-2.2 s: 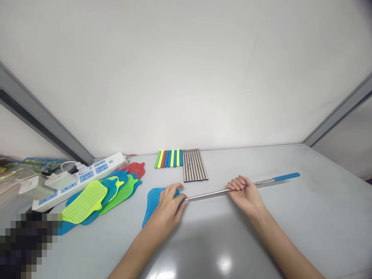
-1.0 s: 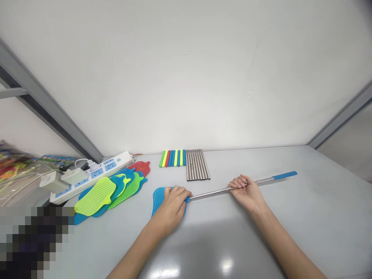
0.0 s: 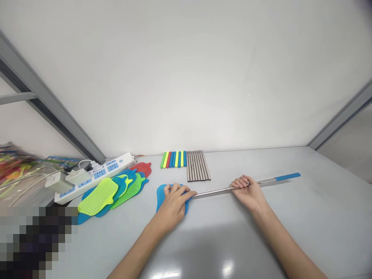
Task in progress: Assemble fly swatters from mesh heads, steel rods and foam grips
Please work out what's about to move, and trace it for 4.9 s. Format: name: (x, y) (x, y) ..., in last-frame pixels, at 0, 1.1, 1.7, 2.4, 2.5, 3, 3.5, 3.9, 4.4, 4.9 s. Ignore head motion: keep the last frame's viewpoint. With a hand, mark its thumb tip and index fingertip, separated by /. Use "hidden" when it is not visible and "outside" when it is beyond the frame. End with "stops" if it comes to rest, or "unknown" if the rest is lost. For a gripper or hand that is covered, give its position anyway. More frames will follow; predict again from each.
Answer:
blue fly swatter with steel rod and blue grip: (226, 189) (225, 192) (226, 191) (225, 194) (225, 194) (223, 193) (219, 193) stops
left hand: (181, 200)/(199, 196) (194, 198)/(195, 202) (196, 200)/(195, 204) (198, 204)/(196, 207) (199, 205)/(196, 208) (199, 205)/(195, 209) (197, 203)/(193, 207) (196, 203)/(193, 210) stops

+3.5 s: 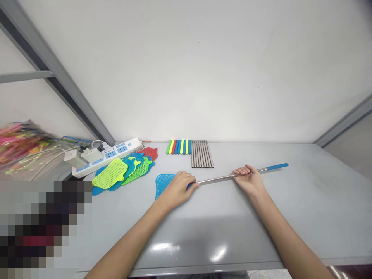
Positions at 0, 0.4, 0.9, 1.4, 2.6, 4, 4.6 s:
blue fly swatter with steel rod and blue grip: (221, 178) (221, 178) (220, 178) (220, 180) (216, 185) (215, 187) (214, 184)
left hand: (200, 185)/(196, 188) (200, 184)/(195, 191) (199, 184)/(196, 191) (200, 185)/(195, 192) (202, 188)/(200, 196) (206, 189)/(203, 197) (205, 188)/(200, 192)
right hand: (245, 166)/(251, 172) (245, 165)/(251, 174) (244, 165)/(250, 174) (244, 166)/(251, 175) (241, 173)/(245, 184) (229, 173)/(233, 184) (227, 171)/(232, 180)

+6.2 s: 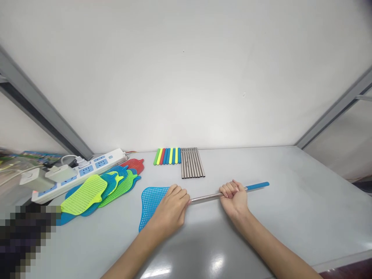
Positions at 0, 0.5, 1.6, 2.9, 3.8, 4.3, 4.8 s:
blue fly swatter with steel rod and blue grip: (203, 198) (195, 191) (197, 184) stops
left hand: (188, 200)/(187, 211) (183, 194)/(182, 203) (181, 191)/(179, 191) (180, 190)/(182, 190) stops
right hand: (233, 181)/(238, 193) (221, 174)/(227, 183) (236, 166)/(238, 168) (236, 165)/(235, 168) stops

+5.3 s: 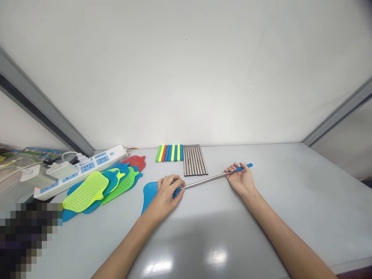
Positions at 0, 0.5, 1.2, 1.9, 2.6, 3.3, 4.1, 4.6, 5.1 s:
blue fly swatter with steel rod and blue grip: (198, 182) (198, 182) (198, 183) (197, 184) (197, 182) (197, 194) (199, 197) (197, 198) (186, 185)
left hand: (181, 190)/(186, 189) (181, 189)/(186, 189) (182, 189)/(186, 189) (182, 190)/(185, 190) (185, 189)/(187, 190) (183, 203)/(189, 209) (190, 202)/(194, 210) (192, 202)/(195, 209) (184, 190)/(188, 190)
right hand: (240, 163)/(239, 167) (239, 163)/(239, 167) (239, 163)/(239, 167) (239, 164)/(240, 167) (240, 163)/(241, 166) (239, 167)/(245, 177) (233, 172)/(237, 184) (227, 174)/(230, 185) (203, 187)/(196, 183)

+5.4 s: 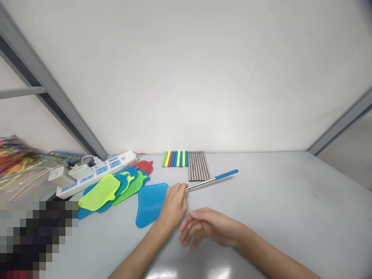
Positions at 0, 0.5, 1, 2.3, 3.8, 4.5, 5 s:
blue fly swatter with steel rod and blue grip: (189, 188) (194, 193) (195, 193) (195, 195) hidden (188, 183) (191, 183)
left hand: (186, 191)/(189, 191) (192, 196)/(195, 197) stops
right hand: (196, 207)/(186, 224) (167, 243)/(152, 242) (177, 224)/(161, 236) (160, 233)/(144, 254) (204, 180)/(187, 188) (218, 174)/(211, 175) (225, 171)/(222, 173)

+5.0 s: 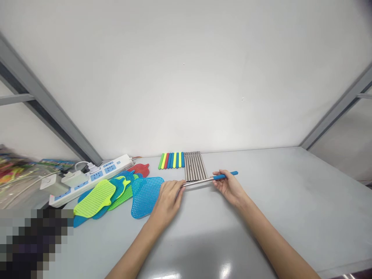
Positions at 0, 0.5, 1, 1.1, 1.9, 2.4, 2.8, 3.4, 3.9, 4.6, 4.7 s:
blue fly swatter with steel rod and blue grip: (187, 184) (187, 175) (190, 177) (191, 178) (198, 188) (198, 189) (197, 192) (198, 191) (197, 193) stops
left hand: (184, 190)/(188, 183) (198, 199)/(201, 194) (156, 181)/(162, 178) (160, 179)/(162, 174) (175, 192)/(178, 184) (176, 192)/(180, 185) (178, 194)/(183, 186) (182, 192)/(186, 185) (183, 194)/(188, 187) stops
right hand: (220, 170)/(217, 172) (223, 171)/(224, 171) (226, 171)/(225, 173) (228, 171)/(227, 174) (241, 173)/(244, 183) (238, 174)/(242, 185) (236, 176)/(240, 187) (234, 178)/(237, 189) (231, 179)/(235, 192) stops

